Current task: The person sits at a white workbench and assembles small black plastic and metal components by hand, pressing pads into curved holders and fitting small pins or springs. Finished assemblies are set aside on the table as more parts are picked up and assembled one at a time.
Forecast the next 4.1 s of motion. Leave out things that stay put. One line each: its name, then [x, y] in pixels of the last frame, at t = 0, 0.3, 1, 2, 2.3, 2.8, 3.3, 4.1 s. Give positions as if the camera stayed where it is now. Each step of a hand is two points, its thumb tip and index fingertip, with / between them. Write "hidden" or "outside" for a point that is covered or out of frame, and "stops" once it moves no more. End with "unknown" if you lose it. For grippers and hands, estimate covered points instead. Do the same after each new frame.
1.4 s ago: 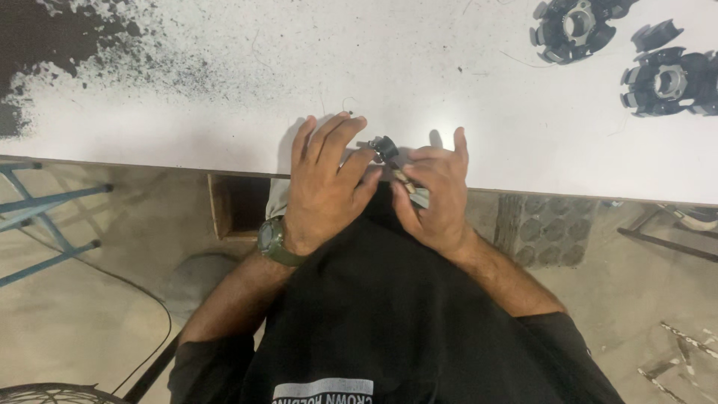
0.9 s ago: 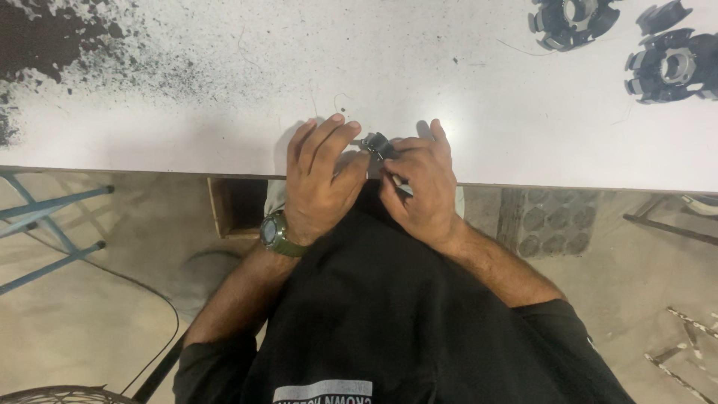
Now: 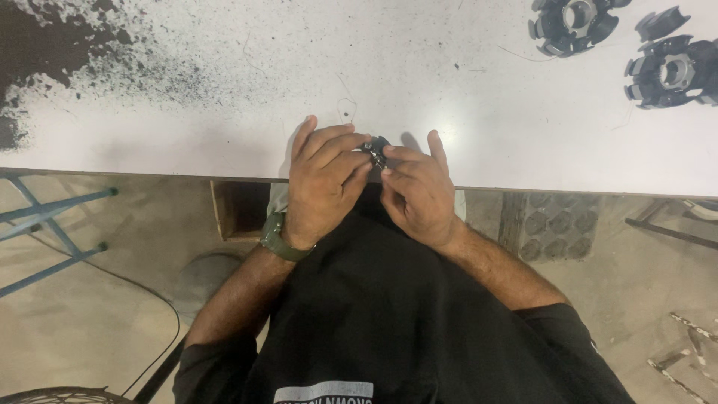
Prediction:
black curved plastic holder: [377, 150] [377, 147] [373, 156] [380, 148] [384, 148] [438, 83] outside outside
small blade tool with pale handle: hidden hidden [392, 138] [405, 158] [402, 184] [464, 111] [470, 106] [401, 136]
left hand: [367, 163]/[365, 160] [365, 162]/[360, 154] [361, 160]/[358, 153] [367, 164]/[358, 161] [371, 165]/[362, 159] [302, 115]/[290, 106] unknown
right hand: [388, 174]/[388, 178] [394, 174]/[389, 174] [377, 174]/[382, 148] [394, 176]/[392, 160] [392, 182]/[395, 171] [459, 116]/[466, 105] [470, 113]/[479, 96] [384, 172]/[394, 149]

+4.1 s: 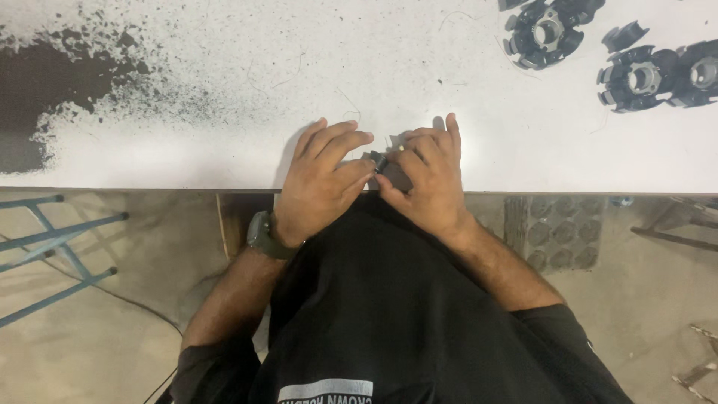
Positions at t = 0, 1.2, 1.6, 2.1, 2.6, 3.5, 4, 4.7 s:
black curved plastic holder: [378, 162] [369, 165] [365, 163] [366, 165] [365, 161] [365, 171] [366, 170] [374, 152]
small blade tool with pale handle: [394, 146] [391, 197] [390, 182] [388, 163] [387, 145] [383, 153] [387, 197] [398, 176]
left hand: [365, 181]/[365, 170] [364, 178]/[361, 180] [359, 176]/[358, 176] [357, 178]/[358, 175] [348, 175]/[342, 172] [346, 175]/[340, 174] [355, 179]/[347, 177] [370, 164]/[358, 159]
right hand: [380, 180]/[388, 158] [381, 189]/[382, 184] [380, 192]/[381, 191] [381, 188]/[377, 186] [372, 180]/[377, 155] [370, 187]/[375, 162] [376, 195]/[379, 182] [390, 168]/[390, 163]

